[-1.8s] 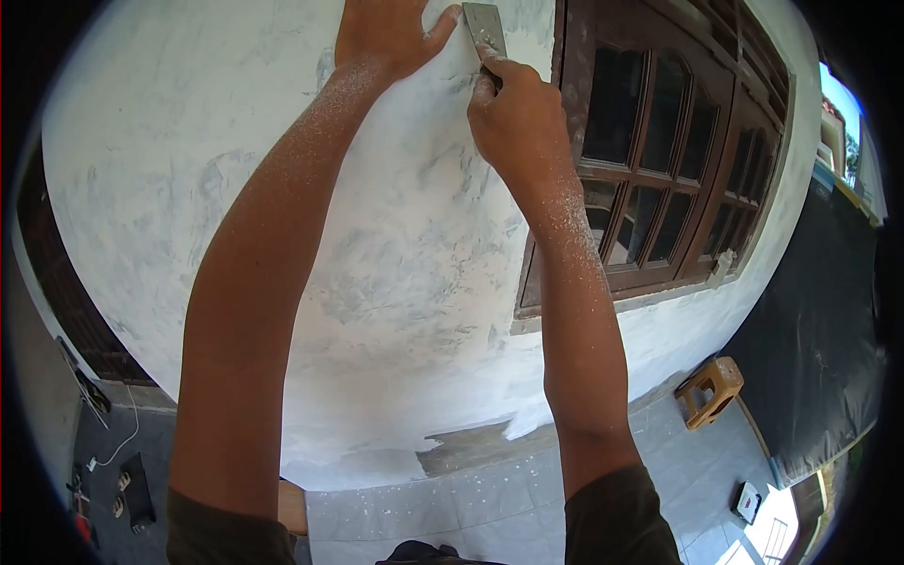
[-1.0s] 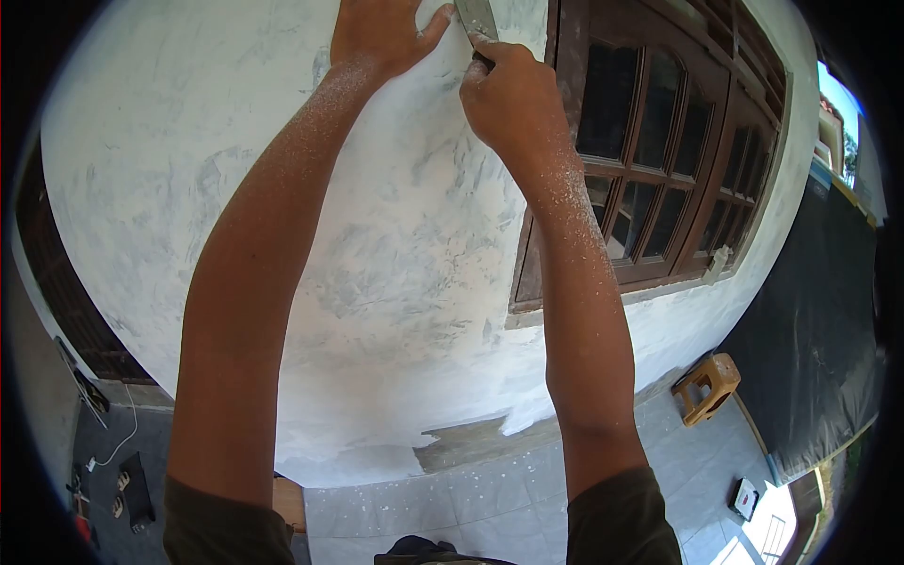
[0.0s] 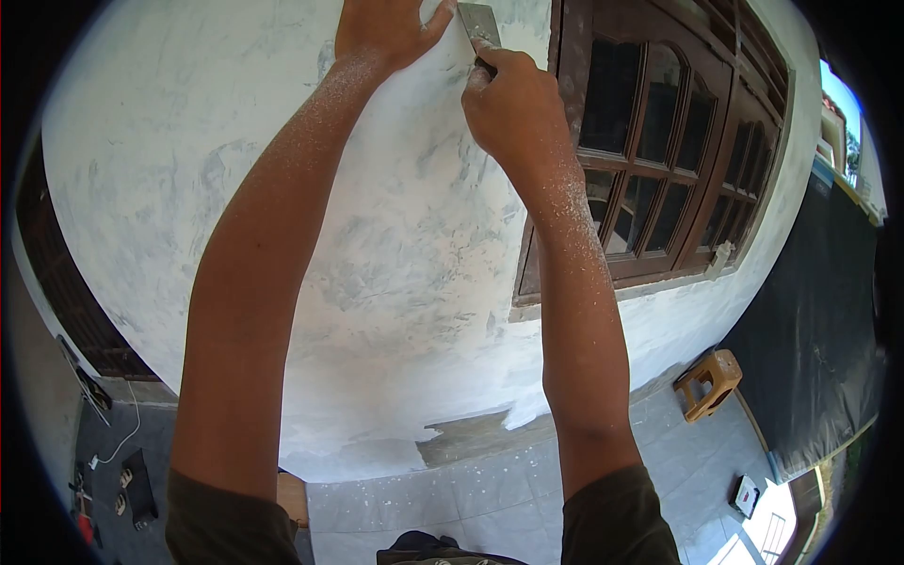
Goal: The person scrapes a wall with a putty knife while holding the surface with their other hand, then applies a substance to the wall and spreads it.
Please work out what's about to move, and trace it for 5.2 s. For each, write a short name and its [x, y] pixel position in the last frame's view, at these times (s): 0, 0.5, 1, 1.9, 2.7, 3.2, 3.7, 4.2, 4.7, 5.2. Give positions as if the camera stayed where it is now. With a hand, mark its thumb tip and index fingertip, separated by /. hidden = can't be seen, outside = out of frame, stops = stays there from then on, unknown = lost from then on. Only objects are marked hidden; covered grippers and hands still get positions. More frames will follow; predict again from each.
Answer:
metal putty knife with black handle: [482, 35] [484, 24] [484, 12] [486, 36] [486, 28] [491, 6] [491, 5] [488, 15] [486, 5] [486, 3]
right hand: [481, 71]/[484, 52] [481, 67]/[483, 47] [483, 54]/[484, 38] [485, 72]/[486, 52] [489, 68]/[488, 46] [488, 53]/[491, 29] [490, 46]/[490, 24] [485, 51]/[490, 30] [482, 52]/[487, 30] [484, 42]/[485, 24]

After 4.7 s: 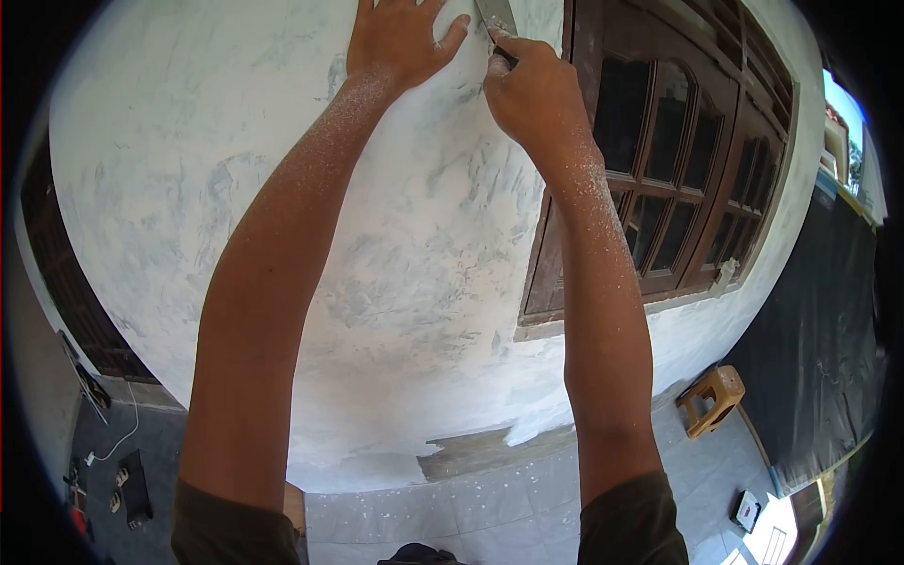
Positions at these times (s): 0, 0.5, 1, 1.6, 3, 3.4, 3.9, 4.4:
metal putty knife with black handle: [499, 23] [499, 20] [504, 41] [503, 13] [506, 18] [504, 14] [509, 28] [505, 49]
right hand: [494, 72]/[499, 49] [497, 61]/[497, 42] [503, 74]/[503, 51] [500, 61]/[502, 38] [507, 59]/[505, 41] [502, 60]/[503, 40] [506, 68]/[507, 46] [503, 89]/[505, 65]

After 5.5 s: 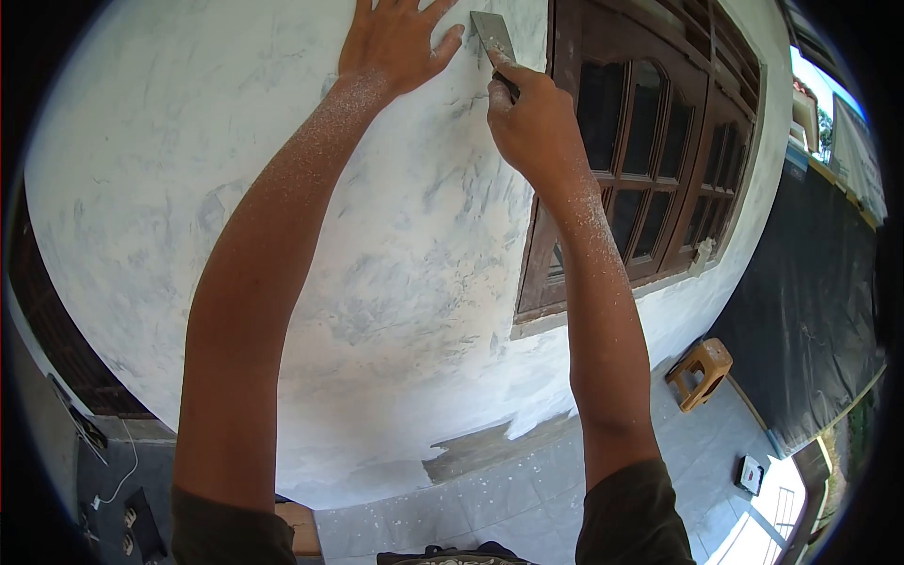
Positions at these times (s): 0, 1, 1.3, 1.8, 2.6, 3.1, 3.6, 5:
metal putty knife with black handle: [496, 47] [499, 23] [496, 10] [500, 33] [498, 29] [496, 5] [499, 2] outside
right hand: [494, 79]/[495, 53] [496, 62]/[493, 40] [490, 54]/[490, 33] [495, 65]/[495, 45] [492, 59]/[495, 40] [491, 46]/[494, 24] [494, 39]/[495, 21] [491, 24]/[495, 4]

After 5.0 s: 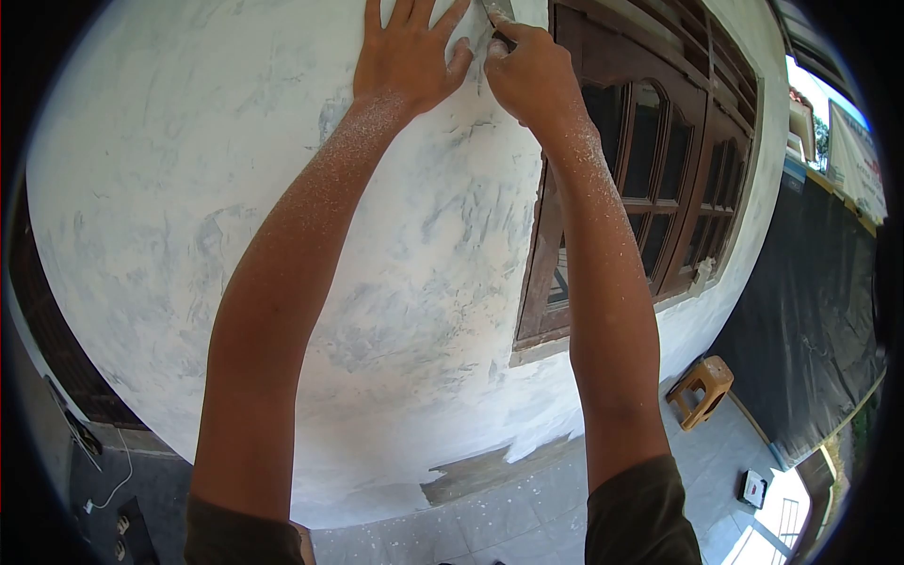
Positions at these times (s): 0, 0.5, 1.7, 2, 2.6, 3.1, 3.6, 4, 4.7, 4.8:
metal putty knife with black handle: [500, 14] [496, 35] [492, 112] [499, 61] [492, 56] [490, 72] [491, 102] [490, 83] [492, 76] [490, 90]
right hand: [491, 49]/[496, 27] [495, 64]/[495, 35] [491, 154]/[491, 125] [503, 109]/[507, 79] [491, 113]/[492, 87] [490, 125]/[486, 101] [491, 140]/[484, 117] [488, 119]/[483, 94] [492, 113]/[488, 86] [491, 122]/[487, 95]

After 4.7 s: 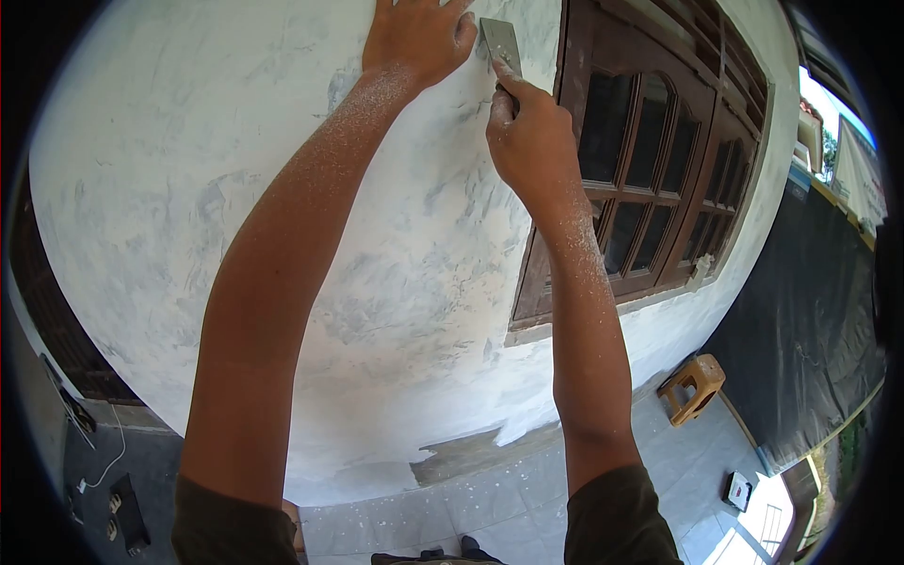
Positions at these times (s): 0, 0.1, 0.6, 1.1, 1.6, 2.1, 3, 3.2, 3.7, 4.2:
metal putty knife with black handle: [503, 55] [501, 68] [503, 20] [511, 38] [505, 54] [503, 12] [501, 29] outside [503, 14] outside
right hand: [501, 90]/[498, 65] [500, 99]/[497, 73] [504, 58]/[498, 40] [509, 71]/[504, 48] [504, 88]/[498, 62] [500, 51]/[494, 29] [499, 57]/[495, 35] [499, 33]/[493, 18] [494, 43]/[495, 20] [493, 34]/[494, 16]

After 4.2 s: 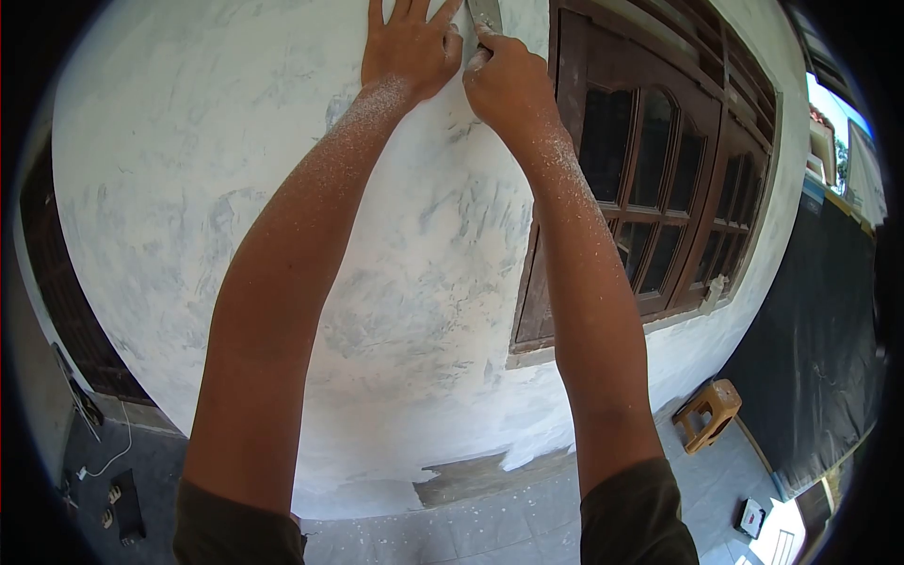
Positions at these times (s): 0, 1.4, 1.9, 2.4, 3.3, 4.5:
metal putty knife with black handle: [484, 21] [483, 69] [478, 112] [475, 118] [478, 51] [491, 20]
right hand: [475, 56]/[479, 38] [480, 110]/[479, 87] [474, 154]/[473, 130] [468, 158]/[470, 134] [472, 96]/[472, 79] [488, 64]/[490, 44]

